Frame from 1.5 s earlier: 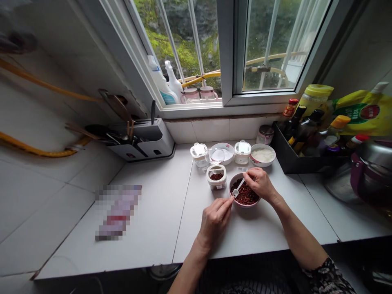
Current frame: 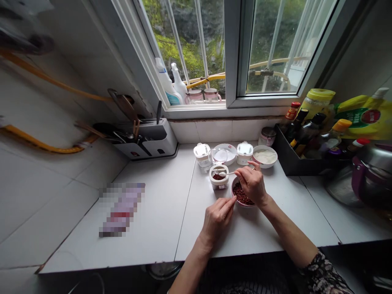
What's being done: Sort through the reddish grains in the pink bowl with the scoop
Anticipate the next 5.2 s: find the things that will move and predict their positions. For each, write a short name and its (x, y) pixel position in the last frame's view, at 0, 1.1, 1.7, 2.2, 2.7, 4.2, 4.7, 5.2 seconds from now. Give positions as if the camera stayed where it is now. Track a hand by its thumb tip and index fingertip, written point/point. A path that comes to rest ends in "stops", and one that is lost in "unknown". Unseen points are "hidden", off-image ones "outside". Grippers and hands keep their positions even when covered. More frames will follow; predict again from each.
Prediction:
small white plastic scoop: (227, 174) (239, 186) (242, 183) (242, 181) (242, 181) (242, 185) (243, 183) (240, 186)
right hand: (236, 172)/(234, 177) (245, 173)/(249, 183) (250, 169)/(252, 180) (251, 169)/(253, 179) (250, 167)/(253, 179) (248, 172)/(250, 181) (250, 170)/(252, 179) (246, 173)/(249, 182)

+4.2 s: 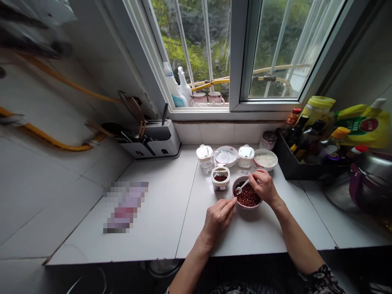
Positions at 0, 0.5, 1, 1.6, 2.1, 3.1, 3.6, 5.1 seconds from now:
small white plastic scoop: (242, 187) (243, 185) (241, 188) (242, 186) (243, 179) (241, 184) stops
right hand: (248, 175)/(250, 184) (251, 173)/(252, 182) (247, 176)/(249, 185) (251, 173)/(253, 183) (251, 167)/(253, 179) (247, 175)/(249, 183) (250, 172)/(251, 181) (252, 171)/(256, 182)

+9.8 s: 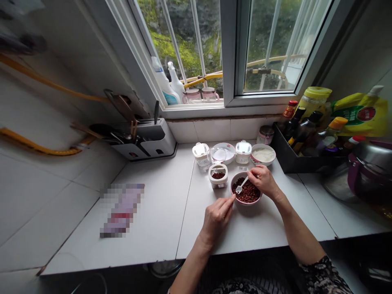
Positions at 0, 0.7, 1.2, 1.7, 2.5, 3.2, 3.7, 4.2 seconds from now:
small white plastic scoop: (242, 185) (243, 182) (235, 166) (244, 173) (243, 183) (243, 182) (243, 178) (229, 169)
right hand: (246, 172)/(254, 181) (250, 168)/(255, 179) (247, 158)/(247, 169) (252, 164)/(254, 175) (250, 170)/(254, 180) (250, 169)/(256, 179) (251, 165)/(255, 177) (238, 164)/(238, 172)

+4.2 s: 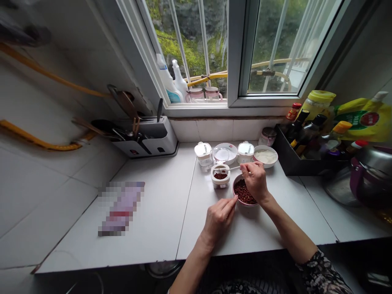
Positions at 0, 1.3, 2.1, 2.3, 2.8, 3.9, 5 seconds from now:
small white plastic scoop: (232, 169) (245, 183) (243, 183) (243, 182) (235, 167) (244, 181) (243, 181)
right hand: (241, 164)/(241, 173) (251, 171)/(256, 181) (251, 169)/(257, 181) (252, 169)/(257, 180) (246, 160)/(246, 171) (251, 169)/(254, 179) (251, 169)/(254, 180)

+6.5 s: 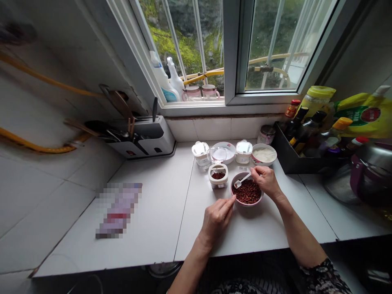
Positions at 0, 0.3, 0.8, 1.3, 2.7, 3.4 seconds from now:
small white plastic scoop: (241, 180) (241, 180) (232, 166) (243, 175) (241, 181) (237, 166)
right hand: (251, 168)/(255, 179) (250, 167)/(255, 179) (243, 161)/(242, 171) (253, 165)/(254, 175) (250, 168)/(257, 179) (249, 158)/(248, 168)

